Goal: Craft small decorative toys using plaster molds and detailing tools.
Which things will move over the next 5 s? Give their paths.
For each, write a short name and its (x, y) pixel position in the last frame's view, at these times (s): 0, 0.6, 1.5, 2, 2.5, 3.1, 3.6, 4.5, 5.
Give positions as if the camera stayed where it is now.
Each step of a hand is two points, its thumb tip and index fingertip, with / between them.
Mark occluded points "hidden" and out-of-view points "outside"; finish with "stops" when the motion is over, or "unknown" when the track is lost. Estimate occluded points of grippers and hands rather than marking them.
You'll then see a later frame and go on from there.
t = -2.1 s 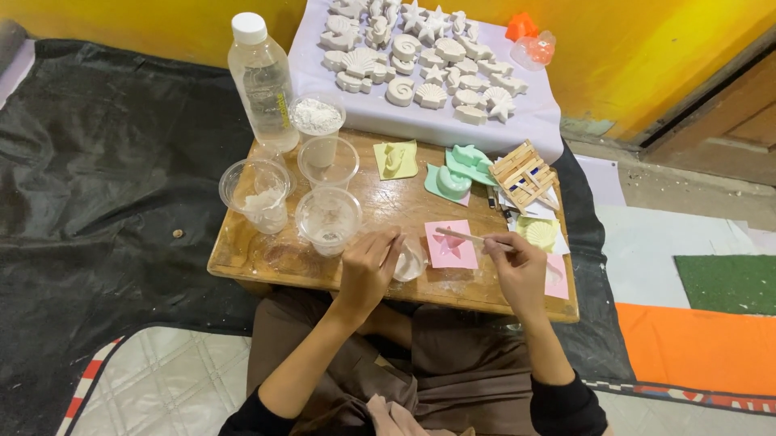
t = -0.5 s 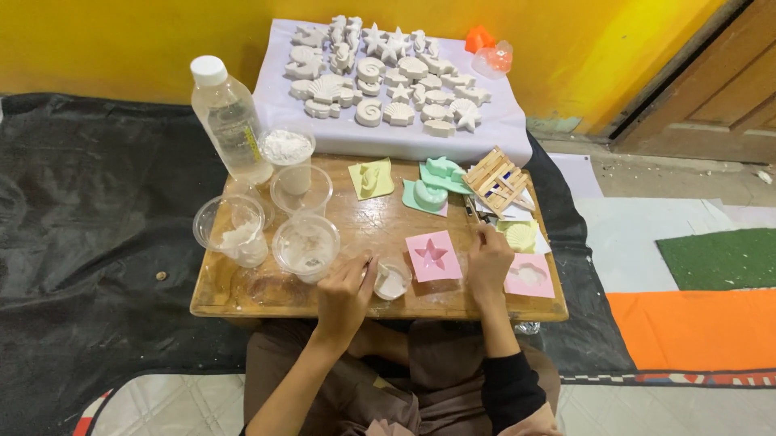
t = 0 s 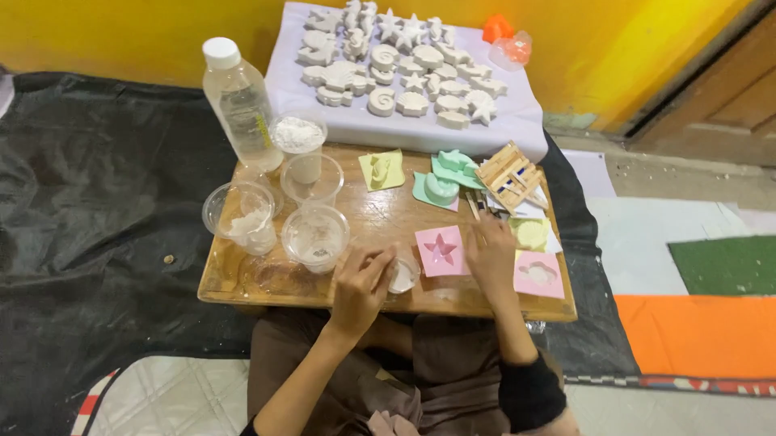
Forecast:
small clear mixing cup: (401, 274) (397, 277) (402, 281) (397, 280) (424, 260) (430, 245) stops
flat wooden craft stick: (474, 210) (481, 225) stops
plaster-coated stirring tool with dark handle: (395, 268) (410, 269) (413, 276) (414, 284) (456, 260) (475, 260) stops
left hand: (396, 261)/(394, 254) (405, 303)/(384, 262) (415, 296)/(403, 267) (408, 298)/(399, 266) (434, 281)/(427, 246) (409, 259)/(431, 229) (407, 260)/(429, 231) (410, 249)/(432, 234) (414, 239)/(432, 230)
right hand: (469, 229)/(469, 224) (415, 267)/(409, 264) (410, 272)/(410, 269) (414, 279)/(414, 274) (470, 261)/(468, 258) (486, 265)/(486, 263) (485, 263)/(483, 260) stops

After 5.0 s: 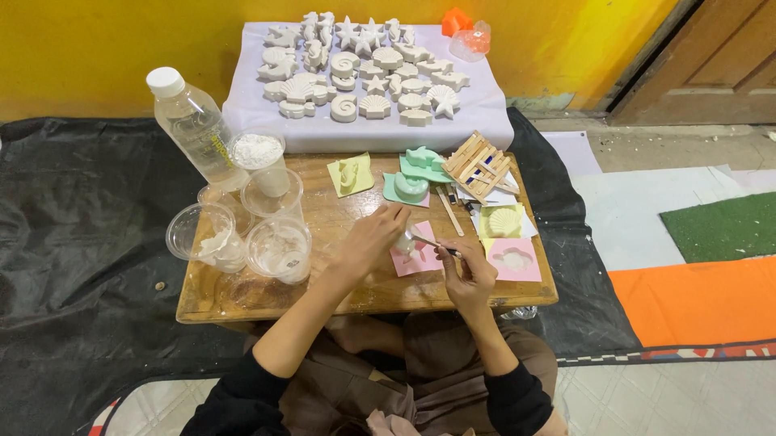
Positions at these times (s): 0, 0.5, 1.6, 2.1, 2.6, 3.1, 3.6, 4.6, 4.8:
plaster-coated stirring tool with dark handle: (433, 245) (434, 242) (426, 246) (424, 251) (424, 256) (426, 255) (420, 259) (423, 255) (428, 254)
left hand: (386, 231)/(401, 221) (397, 217)/(407, 213) (389, 229)/(412, 215) (385, 228)/(414, 217) (381, 231)/(416, 217) (379, 236)/(411, 215) (395, 224)/(415, 220) (397, 215)/(414, 217) (393, 217)/(415, 217)
right hand: (444, 247)/(443, 244) (446, 246)/(445, 242) (426, 254)/(428, 252) (424, 257)/(424, 254) (424, 262)/(424, 258) (432, 265)/(434, 260) (421, 268)/(424, 264) (425, 259)/(426, 255) (433, 260)/(435, 257)

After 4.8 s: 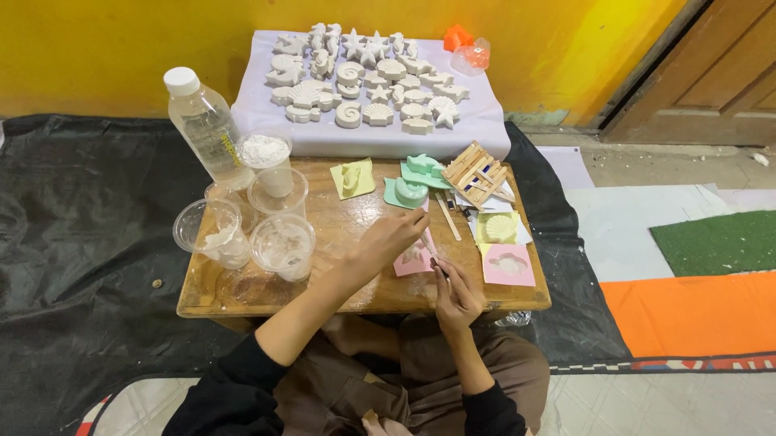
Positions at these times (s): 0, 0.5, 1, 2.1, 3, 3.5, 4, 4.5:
left hand: (398, 224)/(419, 224) (393, 228)/(419, 225) (400, 228)/(420, 228) (395, 227)/(417, 226) (385, 234)/(416, 226) (398, 228)/(419, 230) (409, 228)/(425, 229) (395, 233)/(416, 224)
right hand: (437, 266)/(440, 263) (432, 266)/(434, 262) (432, 271)/(433, 268) (426, 275)/(426, 270) (427, 281)/(429, 280) (433, 278)/(433, 278) stops

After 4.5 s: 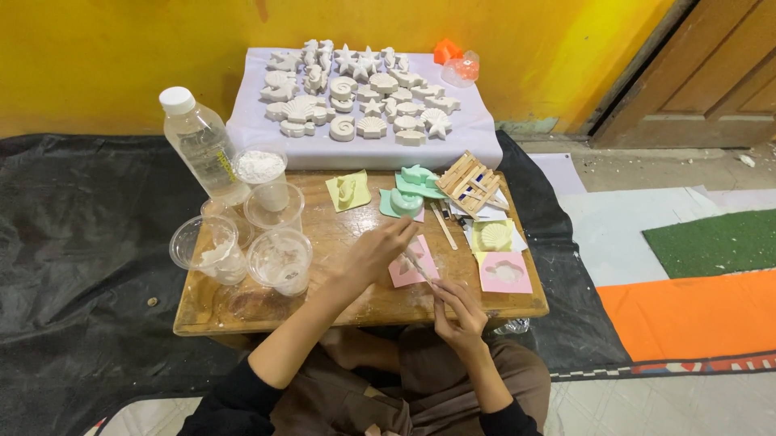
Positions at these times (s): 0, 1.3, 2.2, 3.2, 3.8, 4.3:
plaster-coated stirring tool with dark handle: (421, 271) (413, 245) (414, 257) (407, 278) (408, 271) (413, 270)
left hand: (390, 241)/(411, 232) (414, 252)/(402, 217) (412, 238)/(401, 222) (386, 242)/(412, 230) (378, 240)/(416, 231) (408, 250)/(417, 222)
right hand: (433, 288)/(428, 287) (418, 260)/(419, 260) (419, 272)/(420, 273) (407, 289)/(408, 286) (408, 292)/(410, 289) (417, 294)/(419, 294)

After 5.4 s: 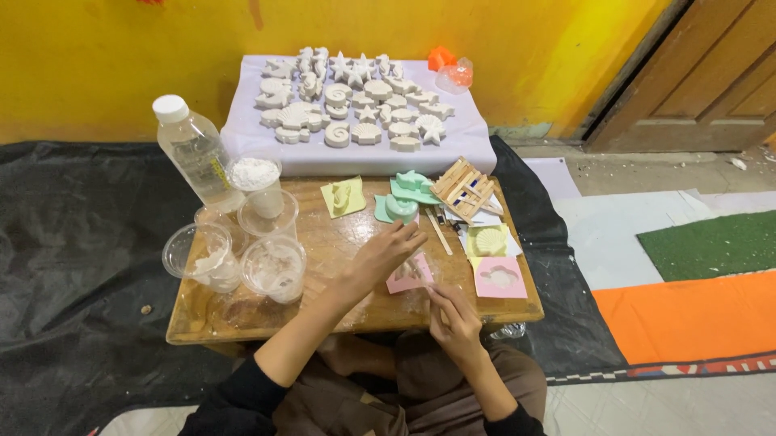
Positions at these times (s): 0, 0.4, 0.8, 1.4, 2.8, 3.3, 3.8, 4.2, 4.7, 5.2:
pink star silicone mold: (409, 269) (409, 269) (409, 269) (409, 269) (409, 269) (413, 273) (407, 288) (405, 290) stops
small clear mixing cup: (406, 256) (410, 255) (410, 251) (365, 259) (311, 279) (345, 259) stops
plaster-coated stirring tool with dark handle: (422, 277) (424, 278) (426, 281) (424, 272) (363, 268) stops
left hand: (394, 247)/(423, 236) (394, 251)/(420, 237) (390, 245)/(419, 230) (382, 276)/(360, 250) (365, 302)/(322, 267) (397, 283)/(398, 286) (383, 298)/(386, 298) (385, 301)/(381, 296) stops
right hand: (429, 297)/(426, 291) (436, 299)/(430, 293) (441, 304)/(436, 303) (444, 288)/(439, 291) (453, 265)/(452, 253) (432, 269)/(435, 262) (423, 286)/(429, 278) (429, 290)/(437, 271) stops

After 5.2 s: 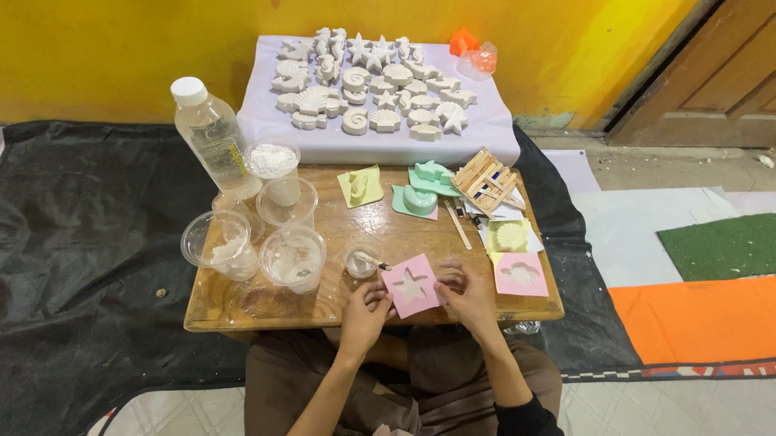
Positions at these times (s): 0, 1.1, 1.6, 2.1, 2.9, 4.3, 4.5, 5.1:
left hand: (393, 295)/(384, 284) (388, 296)/(386, 291) (371, 272)/(371, 258) (393, 276)/(384, 265) (381, 281)/(378, 274) (378, 293)/(373, 282) (375, 286)/(371, 280) (376, 285)/(371, 274)
right hand: (433, 285)/(442, 262) (436, 269)/(446, 243) (445, 275)/(453, 253) (434, 279)/(441, 254) (434, 272)/(438, 248) (427, 275)/(435, 249) (426, 285)/(433, 258) (424, 294)/(430, 268)

